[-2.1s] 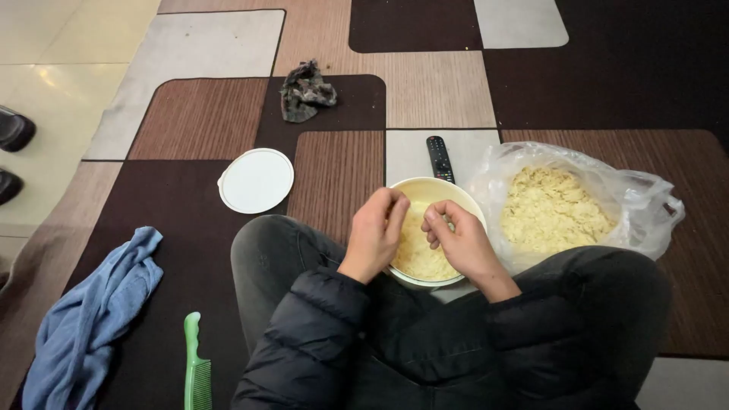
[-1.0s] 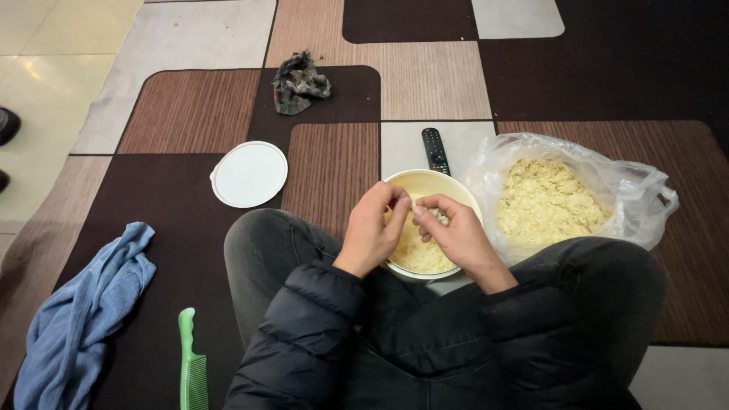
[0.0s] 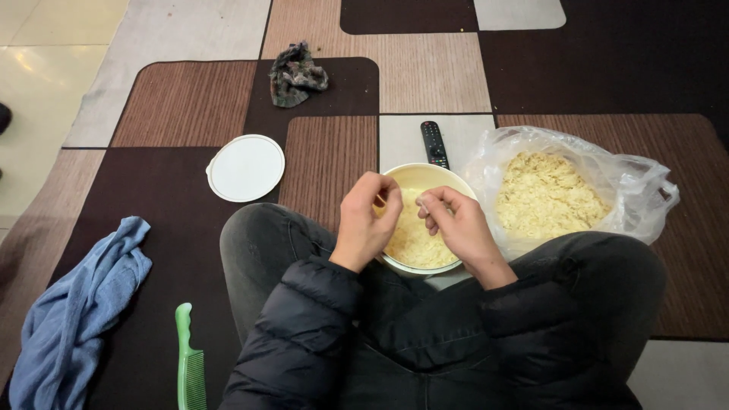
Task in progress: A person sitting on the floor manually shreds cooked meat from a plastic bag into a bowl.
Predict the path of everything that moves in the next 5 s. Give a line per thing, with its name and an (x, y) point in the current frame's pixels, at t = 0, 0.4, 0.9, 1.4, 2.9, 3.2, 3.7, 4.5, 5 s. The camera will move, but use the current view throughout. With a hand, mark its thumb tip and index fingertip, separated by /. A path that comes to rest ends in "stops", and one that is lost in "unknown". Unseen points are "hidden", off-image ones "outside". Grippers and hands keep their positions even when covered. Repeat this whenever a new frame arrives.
small pale piece of cooked meat: (419, 202) (424, 206) (439, 201) (445, 203) (427, 202) (421, 202) (440, 210) (419, 206) (413, 199)
left hand: (397, 191)/(396, 192) (415, 209)/(416, 196) (406, 195)/(405, 197) (403, 192)/(404, 195) (392, 188)/(391, 187) (411, 203)/(409, 206) (403, 193)/(403, 195) (408, 201)/(413, 187) (408, 195)/(407, 195)
right hand: (427, 199)/(419, 200) (426, 212)/(424, 183) (430, 204)/(423, 186) (429, 197)/(425, 198) (424, 205)/(419, 183) (420, 208)/(415, 184) (422, 204)/(415, 188) (427, 204)/(419, 180) (422, 203)/(417, 193)

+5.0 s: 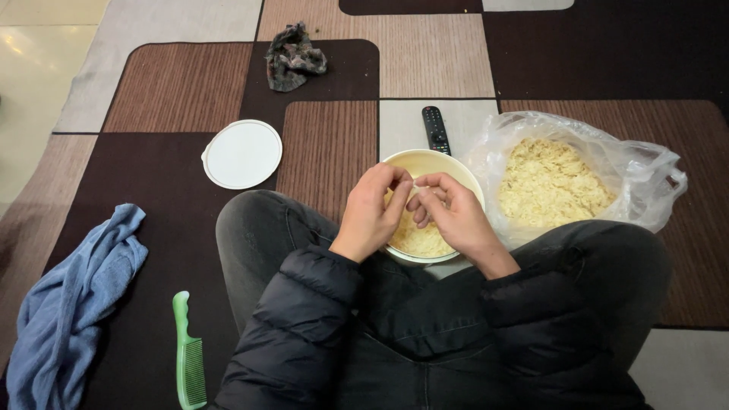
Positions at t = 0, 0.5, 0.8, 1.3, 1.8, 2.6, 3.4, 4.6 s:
small pale piece of cooked meat: (415, 188) (420, 190) (417, 189) (429, 186) (437, 204) (415, 180) (417, 190) (429, 182)
left hand: (410, 184)/(408, 185) (415, 190)/(411, 177) (411, 190)/(409, 191) (395, 177)/(393, 178) (413, 191)/(414, 176) (402, 180)/(403, 181) (412, 192)/(407, 193) (393, 174)/(394, 174)
right hand: (424, 192)/(418, 182) (426, 186)/(420, 191) (425, 185)/(421, 193) (436, 178)/(426, 186) (449, 168)/(426, 167) (431, 187)/(423, 179) (418, 192)/(418, 192) (431, 183)/(428, 185)

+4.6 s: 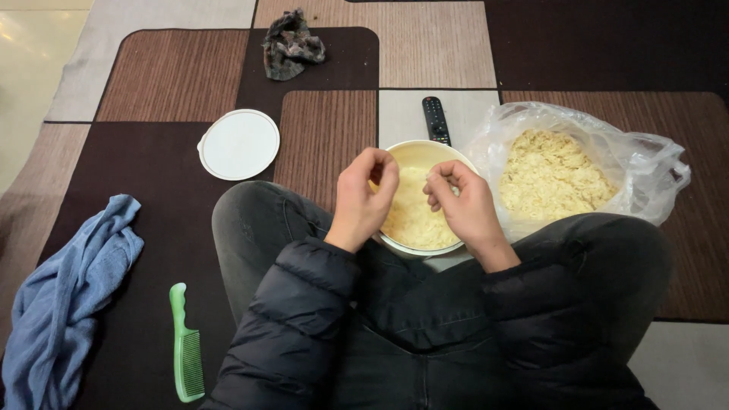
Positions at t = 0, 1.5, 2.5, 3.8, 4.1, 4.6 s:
small pale piece of cooked meat: (429, 177) (422, 182) (425, 181) (433, 180) (419, 176) (452, 188)
left hand: (394, 168)/(394, 168) (407, 177)/(406, 178) (406, 173)/(406, 174) (391, 162)/(392, 165) (414, 179)/(414, 170) (398, 163)/(399, 166)
right hand: (431, 177)/(429, 179) (430, 179)/(424, 161) (434, 175)/(429, 158) (432, 175)/(432, 178) stops

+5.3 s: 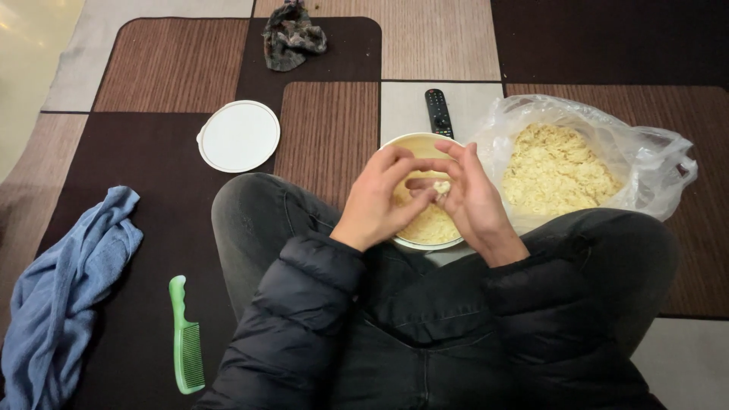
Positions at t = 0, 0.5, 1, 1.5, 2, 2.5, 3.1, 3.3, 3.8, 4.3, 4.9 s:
small pale piece of cooked meat: (441, 187) (426, 179) (429, 177) (426, 173) (432, 174) (421, 170) (435, 181) (425, 174) (417, 178) (424, 172) (421, 171)
left hand: (429, 193)/(430, 168) (419, 176)/(420, 174) (416, 172)/(415, 171) (411, 167)/(411, 164) (427, 190)/(428, 184) (414, 170)/(414, 170) (408, 166)/(407, 167) (411, 165)/(413, 163) (412, 171)/(410, 172) (410, 169)/(414, 168) (414, 176)/(412, 177)
right hand: (476, 142)/(437, 142) (432, 173)/(429, 164) (440, 164)/(432, 159) (444, 167)/(428, 150) (439, 170)/(427, 158) (425, 173)/(422, 170) (436, 164)/(433, 165) (428, 170)/(429, 170) (421, 175)/(421, 176) (429, 171)/(427, 174) (420, 176)/(424, 173)

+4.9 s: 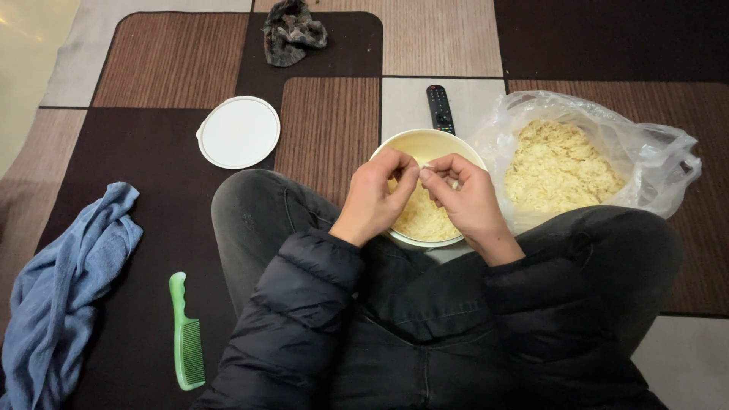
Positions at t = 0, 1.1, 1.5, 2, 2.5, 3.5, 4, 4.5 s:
small pale piece of cooked meat: (423, 169) hidden hidden (430, 173) (427, 176) (445, 190) (435, 184) (438, 180)
left hand: (415, 174)/(414, 175) (382, 150)/(388, 153) (405, 163)/(408, 169) (399, 159)/(404, 168) (427, 187)/(420, 182) (424, 172)/(417, 169) (422, 184)/(423, 180) (412, 163)/(415, 166)
right hand: (421, 174)/(425, 170) (442, 166)/(440, 176) (431, 174)/(432, 155) (433, 169)/(430, 177) (430, 169)/(429, 181) (476, 137)/(434, 147) (449, 154)/(425, 147) (450, 163)/(433, 149)

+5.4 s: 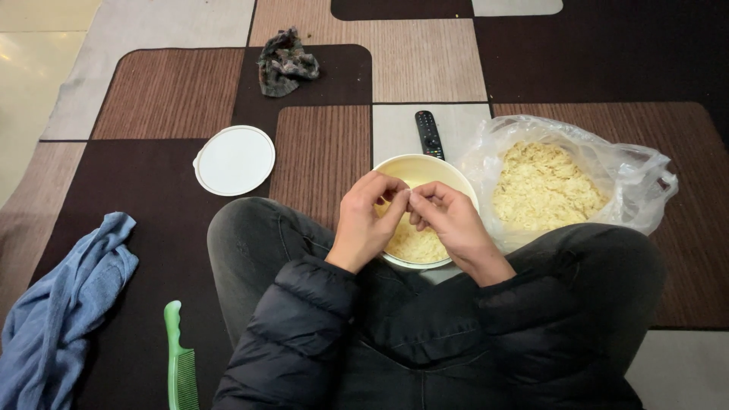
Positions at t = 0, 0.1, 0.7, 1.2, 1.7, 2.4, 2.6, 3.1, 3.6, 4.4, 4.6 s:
small pale piece of cooked meat: (410, 191) (410, 194) (414, 194) (416, 196) (411, 193) (411, 190) (412, 192) (421, 185) (433, 202) (410, 204) (408, 200)
left hand: (407, 192)/(407, 195) (401, 189)/(401, 188) (409, 195)/(410, 199) (391, 183)/(395, 178) (405, 194)/(413, 190) (405, 196)/(405, 196) (405, 197)/(404, 198) (388, 180)/(391, 182) (405, 191)/(408, 186) (402, 188)/(402, 188) (400, 186)/(400, 185)
right hand: (413, 198)/(410, 197) (415, 197)/(412, 197) (417, 193)/(411, 198) (421, 192)/(415, 195) (415, 192)/(411, 198) (414, 195)/(414, 195) (415, 196)/(417, 193) (427, 186)/(423, 190) (450, 168)/(428, 166) (415, 206)/(410, 183) (411, 216)/(410, 183)

